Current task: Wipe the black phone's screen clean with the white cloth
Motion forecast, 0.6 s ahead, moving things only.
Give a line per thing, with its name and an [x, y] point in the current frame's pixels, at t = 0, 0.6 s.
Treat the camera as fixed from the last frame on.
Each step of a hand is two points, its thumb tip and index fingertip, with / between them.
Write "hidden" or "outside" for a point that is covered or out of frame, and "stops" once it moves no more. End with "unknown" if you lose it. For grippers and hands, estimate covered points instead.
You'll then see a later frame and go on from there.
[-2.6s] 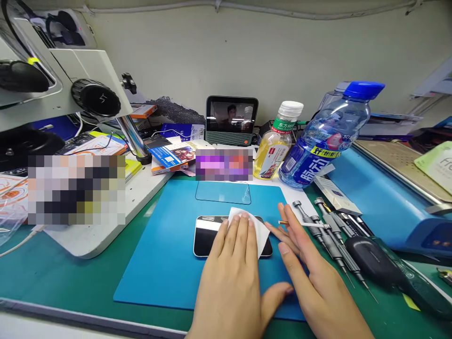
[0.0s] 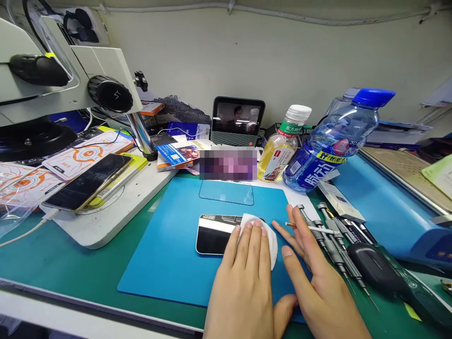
left hand: [302, 289]/[269, 231] [300, 277]/[265, 220]

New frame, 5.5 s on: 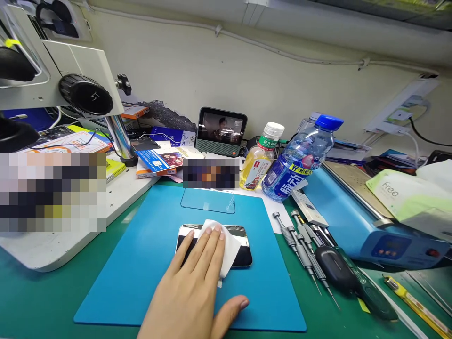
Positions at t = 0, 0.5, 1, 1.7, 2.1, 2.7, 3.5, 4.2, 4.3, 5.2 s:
white cloth: [220, 245] [194, 242] [192, 251] [194, 249] [195, 263] [202, 263] [219, 242] [226, 240] [228, 249] [238, 239]
left hand: [247, 291]/[228, 234] [211, 282]/[202, 232] [210, 302]/[197, 240] [212, 291]/[200, 235] [220, 322]/[202, 251] [230, 332]/[209, 254] [253, 299]/[227, 234] [257, 286]/[233, 232] [256, 297]/[236, 241] [264, 281]/[247, 233]

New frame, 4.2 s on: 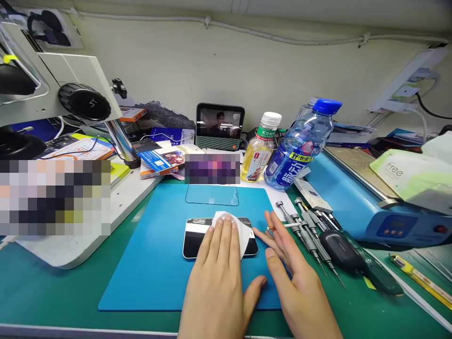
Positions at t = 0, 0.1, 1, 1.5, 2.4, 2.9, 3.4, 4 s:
white cloth: [232, 231] [234, 238] [243, 229] [247, 232] [239, 241] [203, 231] [200, 232] [201, 235]
left hand: [264, 270]/[238, 223] [263, 281]/[241, 231] [271, 266]/[251, 222] [284, 277]/[257, 225] [268, 281]/[244, 230] [223, 268]/[211, 222] [205, 260]/[206, 222] [202, 258]/[205, 225]
right hand: [268, 243]/[269, 214] [266, 243]/[270, 213] [262, 243]/[273, 208] [266, 240]/[275, 208] [268, 237]/[276, 208] [269, 239]/[276, 210] [256, 246]/[270, 211] [262, 243]/[272, 213]

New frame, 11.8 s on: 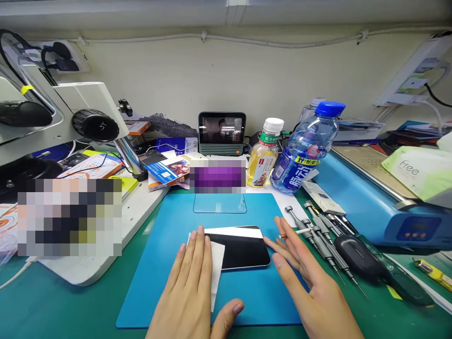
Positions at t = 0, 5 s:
white cloth: [210, 264] [207, 250]

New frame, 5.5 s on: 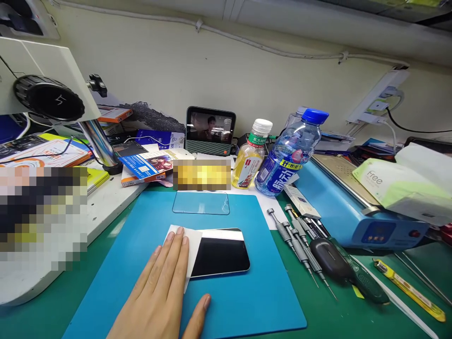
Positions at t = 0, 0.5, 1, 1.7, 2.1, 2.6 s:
white cloth: [184, 250] [183, 248] [182, 259] [181, 251] [181, 270] [184, 247]
left hand: [207, 293]/[191, 238] [207, 289]/[191, 236] [207, 317]/[189, 251] [213, 303]/[189, 242] [201, 322]/[190, 259] [214, 296]/[193, 236]

